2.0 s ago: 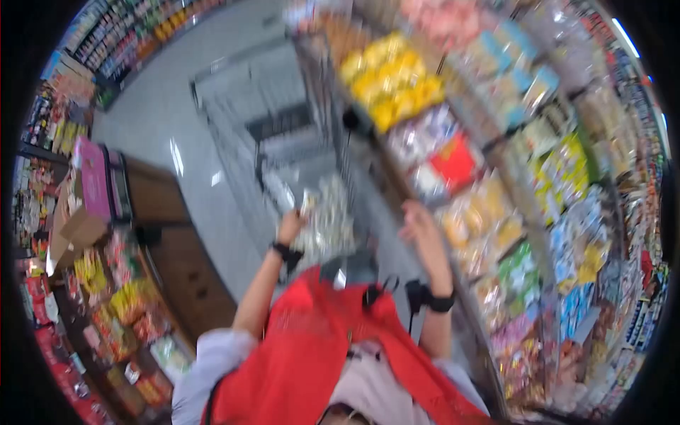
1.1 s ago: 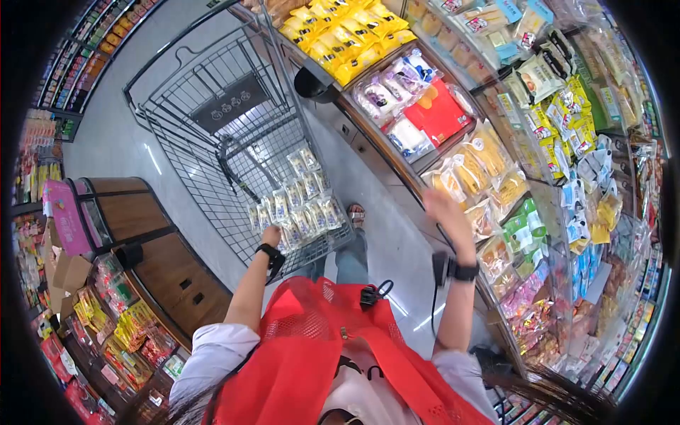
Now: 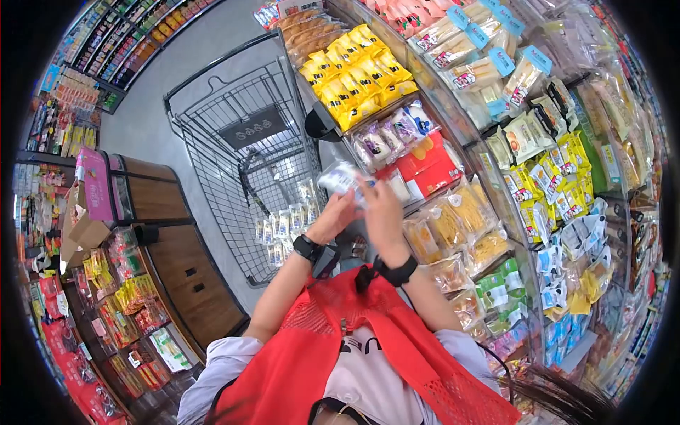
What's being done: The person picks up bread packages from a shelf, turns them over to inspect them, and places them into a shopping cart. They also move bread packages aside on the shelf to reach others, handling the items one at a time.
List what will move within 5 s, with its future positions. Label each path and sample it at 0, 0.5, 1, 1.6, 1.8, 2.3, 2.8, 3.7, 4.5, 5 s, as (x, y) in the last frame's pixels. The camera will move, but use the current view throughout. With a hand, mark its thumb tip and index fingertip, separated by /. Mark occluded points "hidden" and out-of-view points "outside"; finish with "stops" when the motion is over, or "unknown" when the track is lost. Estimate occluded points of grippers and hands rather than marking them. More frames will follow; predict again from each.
blue and white bread package: (342, 181) (275, 195) (194, 229) (220, 279) (251, 301) (250, 356) (211, 305) (269, 306) (285, 309) (294, 311)
blue and white bread package: (397, 187) (395, 186) (395, 182) (444, 161) (397, 208) (294, 258) (314, 251) (365, 246) (289, 311) (285, 290)
left hand: (349, 189)/(359, 181) (285, 203)/(264, 155) (131, 252)/(159, 190) (150, 297)/(204, 249) (165, 305)/(234, 269) (137, 358)/(228, 323) (306, 394)/(295, 321) (194, 346)/(296, 267) (183, 352)/(274, 271) (223, 340)/(284, 261)
right hand: (369, 201)/(366, 176) (387, 180)/(401, 176) (399, 185)/(401, 184) (458, 188)/(455, 151) (430, 235)/(400, 161) (266, 290)/(244, 190) (316, 383)/(437, 162) (409, 308)/(434, 231) (377, 340)/(387, 292) (356, 330)/(366, 303)

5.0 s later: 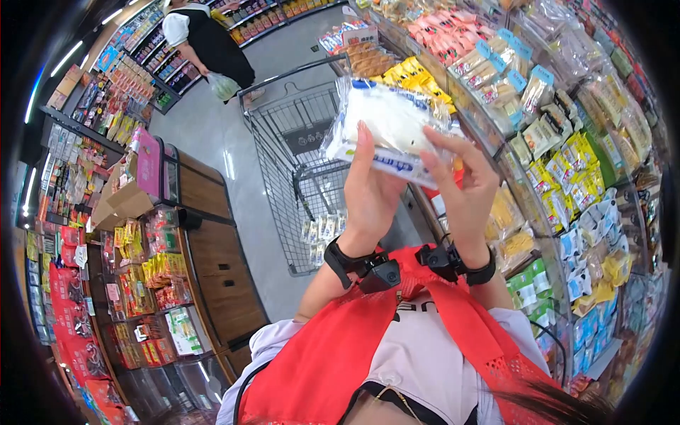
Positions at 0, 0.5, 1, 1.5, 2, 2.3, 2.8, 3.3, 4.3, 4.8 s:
blue and white bread package: (382, 159) (366, 181) (361, 155) (371, 183) (389, 164) (353, 165) (318, 168) (374, 162) (372, 168) (357, 172)
blue and white bread package: (391, 119) (388, 137) (436, 141) (388, 164) (398, 149) (358, 167) (319, 172) (377, 161) (383, 155) (373, 158)
blue and white bread package: hidden hidden hidden hidden hidden hidden (480, 154) (444, 144) (408, 134) (393, 144)
left hand: (354, 129)/(392, 107) (372, 160)/(388, 139) (392, 166)/(379, 147) (392, 190)/(395, 154) (414, 177)/(414, 157) (354, 165)/(369, 149) (314, 168)/(321, 154) (370, 158)/(381, 154) (405, 200)/(378, 159) (404, 196)/(371, 156)
right hand: (425, 157)/(431, 135) (419, 179)/(430, 150) (453, 153)/(474, 133) (383, 160)/(367, 138) (413, 151)/(413, 129) (446, 151)/(451, 143) (479, 158)/(482, 157) (458, 127)/(447, 124) (420, 113)/(397, 119) (412, 136)/(393, 129)

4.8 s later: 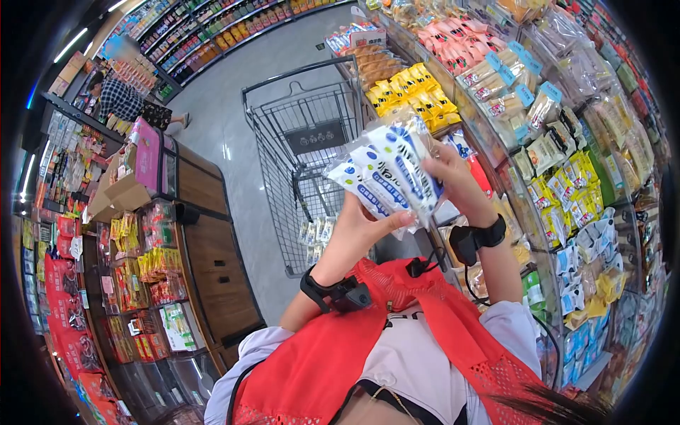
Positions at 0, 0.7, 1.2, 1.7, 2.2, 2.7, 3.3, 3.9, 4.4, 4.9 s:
blue and white bread package: (367, 189) (331, 206) (331, 226) (361, 244) stops
blue and white bread package: (382, 175) (338, 205) (332, 225) (360, 242) (361, 240) (355, 236) (348, 232) hidden hidden hidden
blue and white bread package: (404, 161) (346, 203) (333, 223) (359, 240) (361, 237) (354, 233) (347, 229) hidden hidden hidden
purple grape bread package: (421, 163) (421, 163) (421, 163) (421, 163) (421, 163) (421, 163) (421, 159) (428, 166) (310, 213) (259, 235)
purple grape bread package: (436, 158) (436, 158) (436, 158) (436, 158) (436, 158) (436, 158) (432, 156) (438, 164) (336, 209) (307, 217)
left hand: (412, 216)/(380, 171) (334, 210)/(335, 200) (339, 224)/(334, 221) (366, 240)/(352, 237) (363, 238)/(349, 236) (361, 234)/(346, 235) (353, 238)/(348, 227) (348, 213)/(349, 208) (296, 255)/(306, 207) (237, 281)/(245, 223)
right hand: (423, 155)/(404, 144) (337, 223)/(353, 195) (354, 240)/(359, 233) (378, 283)/(376, 280) (391, 262)/(390, 259) (409, 168)/(427, 152) (409, 166)/(418, 154) (428, 165)/(432, 166) (329, 179)/(321, 179) (268, 196)/(266, 187)

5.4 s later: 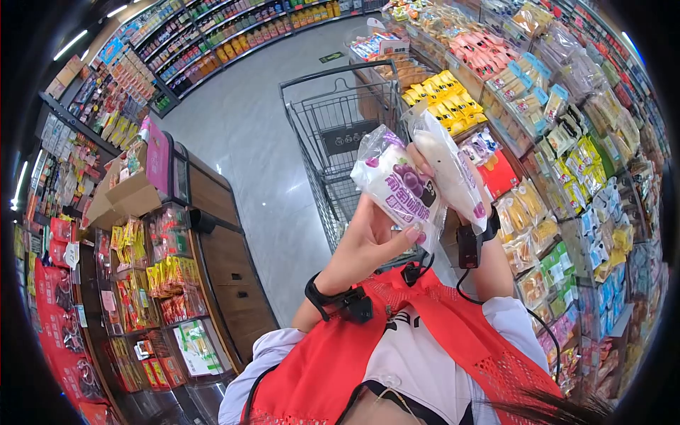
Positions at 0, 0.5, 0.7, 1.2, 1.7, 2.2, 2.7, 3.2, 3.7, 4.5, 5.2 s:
purple grape bread package: (397, 191) (358, 172) (338, 166) (364, 153) (362, 142) (382, 162) (367, 184) (367, 206) stops
purple grape bread package: (448, 170) (405, 198) (394, 189) (411, 164) (460, 152) (384, 161) (367, 184) (369, 206) stops
purple grape bread package: hidden hidden hidden hidden hidden (467, 154) (467, 154) (467, 154) (466, 153) (409, 184) (402, 177)
left hand: (418, 232)/(397, 170) (393, 204)/(396, 177) (377, 196)/(380, 173) (378, 185)/(376, 160) (331, 146)/(342, 135) (349, 156)/(360, 147) (370, 190)/(357, 185) (362, 207)/(356, 208) (364, 194)/(357, 190) (399, 171)/(400, 170) (383, 164)/(392, 168)
right hand: (436, 149)/(411, 146) (414, 159)/(411, 163) (468, 137)/(436, 133) (430, 159)/(420, 153) (476, 147)/(472, 143) (401, 150)/(400, 141) (441, 170)/(442, 163) (472, 157)/(479, 151) (475, 155)/(479, 155) (466, 163)/(468, 160) (461, 160)/(462, 159)

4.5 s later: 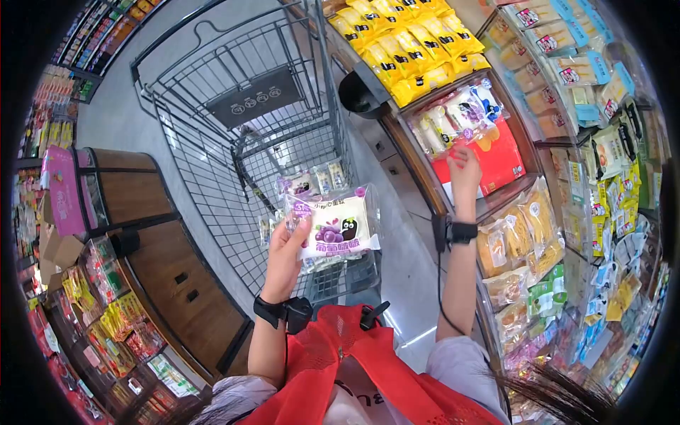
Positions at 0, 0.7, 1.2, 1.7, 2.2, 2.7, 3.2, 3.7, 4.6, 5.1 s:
purple grape bread package: (334, 225) (314, 227) (316, 232) (306, 234) (268, 254) (297, 260) (328, 222) (328, 231) (260, 203) (262, 195)
purple grape bread package: (463, 117) (445, 124) (377, 216) (375, 222) (439, 247) (420, 235) (426, 258) (331, 231) (262, 203) (263, 195)
purple grape bread package: (472, 112) (472, 112) (472, 112) (472, 112) (472, 112) (472, 112) (472, 112) (472, 112) (472, 112) (455, 118)
left hand: (305, 221)/(311, 207) (263, 222)/(288, 220) (280, 223)/(300, 217) (269, 228)/(291, 218) (275, 229)/(289, 245) (322, 237)/(328, 259) (287, 220)/(300, 210) (321, 237)/(304, 217) (254, 205)/(249, 199) (267, 195)/(262, 189)
right hand: (450, 156)/(454, 149) (440, 144)/(442, 140) (408, 180)/(408, 183) (410, 192)/(410, 193) (417, 208)/(399, 212) (398, 200)/(378, 207) (394, 199)/(377, 205) (349, 207)/(355, 206) (419, 154)/(425, 143) (468, 128)/(484, 131)

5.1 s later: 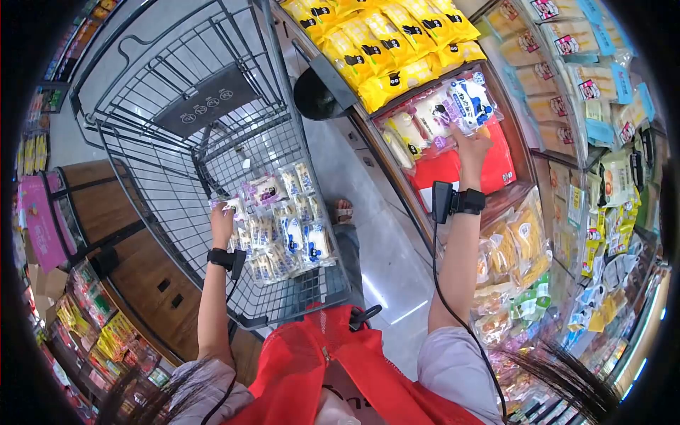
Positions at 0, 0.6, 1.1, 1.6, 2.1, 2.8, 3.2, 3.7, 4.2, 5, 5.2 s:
purple grape bread package: (439, 115) (466, 176) (310, 258) (265, 261) (234, 229) (249, 204) (245, 208) stops
yellow and white bread package: (407, 135) (407, 135) (407, 135) (407, 135) (407, 135) (407, 135) (407, 136) (418, 147) (311, 217) (305, 209) (306, 212)
yellow and white bread package: (395, 148) (395, 148) (395, 148) (395, 148) (395, 148) (395, 148) (395, 148) (395, 148) (395, 148) (407, 142) (435, 179)
blue and white bread package: (473, 103) (430, 123) stops
left hand: (230, 211)/(224, 203) (320, 231)/(327, 214) (281, 251)/(290, 220) (226, 267)/(243, 261) (216, 230)/(223, 233) (235, 224)/(224, 210) (240, 219)/(234, 207) (258, 227)/(264, 220) (278, 212)/(292, 198) (256, 204)/(281, 194) (255, 206)/(281, 197)
right hand: (454, 128)/(473, 132) (487, 202)/(483, 201) (343, 274)/(347, 236) (307, 260)/(303, 255) (320, 258)/(314, 257) (403, 161)/(415, 136) (406, 167)/(413, 153) (445, 173)/(440, 157) (417, 168)/(415, 167) (417, 153)/(420, 154) (452, 170)/(450, 172)

